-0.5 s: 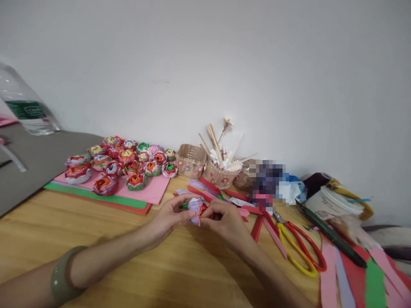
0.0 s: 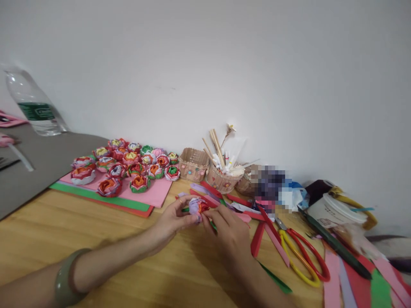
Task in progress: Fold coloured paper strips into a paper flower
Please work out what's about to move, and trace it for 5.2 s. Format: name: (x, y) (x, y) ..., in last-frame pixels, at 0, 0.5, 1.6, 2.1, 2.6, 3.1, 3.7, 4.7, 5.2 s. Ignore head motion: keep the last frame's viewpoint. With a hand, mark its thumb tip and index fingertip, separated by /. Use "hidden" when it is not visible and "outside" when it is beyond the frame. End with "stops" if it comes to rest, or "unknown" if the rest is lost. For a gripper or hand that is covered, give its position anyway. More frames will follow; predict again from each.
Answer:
lilac, orange and red paper flower: (198, 208) (196, 206) (195, 210) (192, 219) (191, 226) (191, 219) (190, 215) stops
left hand: (199, 214)/(199, 199) (193, 206)/(197, 197) (191, 201)/(199, 200) (191, 199)/(197, 215) (196, 204)/(195, 224) (192, 200)/(193, 216) (188, 197)/(197, 201) (190, 199)/(197, 204) (189, 198)/(193, 212)
right hand: (206, 214)/(203, 216) (212, 218)/(202, 203) (202, 217)/(199, 220) (199, 218)/(197, 226) (201, 220)/(198, 224) (199, 225)/(197, 225) (201, 221)/(197, 223) (202, 216)/(193, 219) (200, 215)/(195, 221)

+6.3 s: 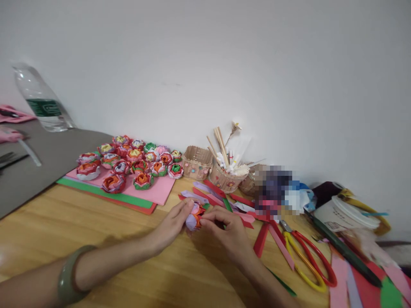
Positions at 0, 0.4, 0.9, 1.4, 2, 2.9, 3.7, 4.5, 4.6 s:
lilac, orange and red paper flower: (194, 217) (195, 219) (196, 214) (198, 212) (201, 213) (202, 216) (200, 213) (198, 211) (197, 209)
left hand: (195, 200)/(199, 209) (198, 204)/(201, 210) (194, 200)/(202, 200) (196, 202)/(201, 200) (199, 210)/(203, 202) (199, 210)/(207, 198) (198, 210)/(205, 192) (202, 221)/(204, 195) (202, 221)/(203, 194)
right hand: (201, 219)/(197, 225) (198, 222)/(199, 230) (208, 216)/(204, 214) (209, 214)/(204, 211) (211, 212)/(207, 218) (213, 214)/(208, 218) (212, 214)/(209, 219) (216, 211)/(210, 210) (215, 207)/(211, 211)

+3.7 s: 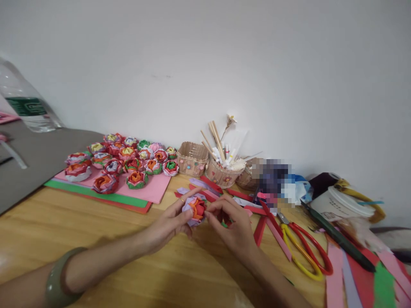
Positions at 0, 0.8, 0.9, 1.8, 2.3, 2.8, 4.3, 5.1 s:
lilac, orange and red paper flower: (195, 210) (194, 208) (192, 206) (193, 208) (193, 209) (193, 212) (192, 213) (193, 219)
left hand: (193, 207)/(201, 188) (198, 218)/(200, 191) (197, 218)/(199, 190) (200, 220)/(204, 193) (191, 206)/(197, 186) (193, 206)/(202, 195) (187, 198)/(199, 207) (191, 202)/(200, 219)
right hand: (208, 210)/(205, 216) (212, 207)/(206, 206) (211, 203)/(207, 207) (204, 208)/(205, 216) (205, 209)/(202, 211) (207, 212)/(201, 218) (207, 208)/(202, 211) (205, 217)/(201, 222)

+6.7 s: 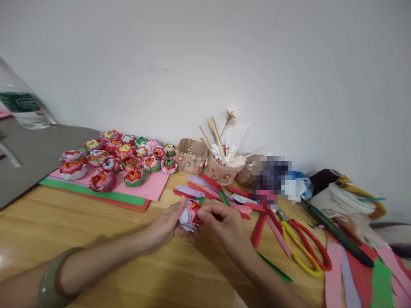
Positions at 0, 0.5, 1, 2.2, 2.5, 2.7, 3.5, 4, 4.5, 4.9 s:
left hand: (187, 196)/(199, 213) (185, 192)/(200, 211) (191, 198)/(201, 219) (185, 192)/(198, 207) (187, 194)/(199, 201) (189, 197)/(198, 203) (187, 195)/(196, 206) (188, 195)/(197, 207) (186, 198)/(202, 196) (188, 197)/(200, 207)
right hand: (200, 209)/(196, 220) (201, 218)/(193, 217) (201, 222)/(197, 224) (203, 220)/(199, 219) (197, 221)/(194, 224) (198, 222)/(195, 228) (196, 217)/(190, 221) (194, 216)/(192, 221) (208, 213)/(205, 198) (198, 226)/(195, 212)

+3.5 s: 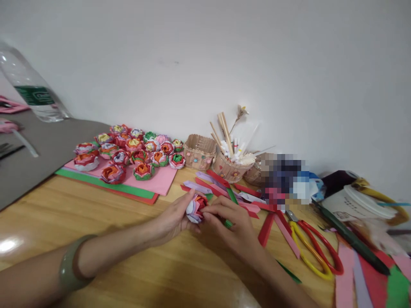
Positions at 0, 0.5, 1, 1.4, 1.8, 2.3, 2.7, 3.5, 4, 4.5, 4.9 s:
lilac, orange and red paper flower: (197, 208) (197, 209) (197, 209) (197, 210) (198, 212) (198, 209) (197, 210) (200, 199) (202, 198) stops
left hand: (196, 191)/(205, 202) (197, 191)/(205, 203) (195, 194)/(211, 192) (197, 193)/(210, 203) (199, 194)/(209, 203) (198, 194)/(208, 197) (198, 193)/(210, 199) (204, 206)/(208, 186) (205, 209)/(207, 186) (205, 211)/(209, 189) (208, 213)/(211, 190)
right hand: (206, 213)/(200, 216) (203, 212)/(201, 217) (219, 209)/(216, 195) (208, 222)/(206, 208) (208, 214)/(203, 207) (214, 204)/(210, 202) (211, 216)/(201, 211) (211, 206)/(208, 211) (215, 201)/(208, 203) (210, 200)/(208, 204) (212, 201)/(213, 208)

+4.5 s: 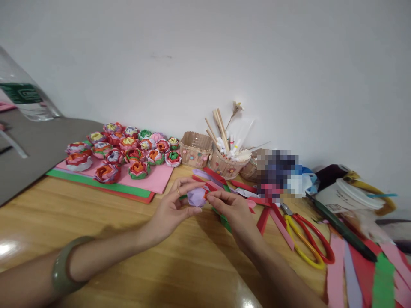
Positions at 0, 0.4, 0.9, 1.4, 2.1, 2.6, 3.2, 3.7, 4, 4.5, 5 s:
lilac, orange and red paper flower: (198, 197) (199, 198) (198, 192) (195, 186) (165, 176) (171, 179) (155, 170) stops
folded pink and lilac paper strips: hidden hidden hidden hidden hidden hidden hidden hidden hidden (228, 178) (212, 177)
left hand: (201, 208)/(205, 185) (204, 209)/(206, 187) (200, 203)/(198, 181) (192, 196)/(197, 173) (182, 196)/(188, 194) (192, 211)/(198, 204) (168, 188)/(173, 184) unknown
right hand: (206, 196)/(204, 201) (208, 197)/(209, 205) (218, 188)/(213, 187) (222, 184)/(217, 186) (225, 206)/(222, 198) (224, 213)/(221, 207) (224, 202)/(220, 200) (231, 186)/(227, 182) (234, 187)/(228, 186) (240, 177)/(231, 177) (221, 182)/(220, 179)

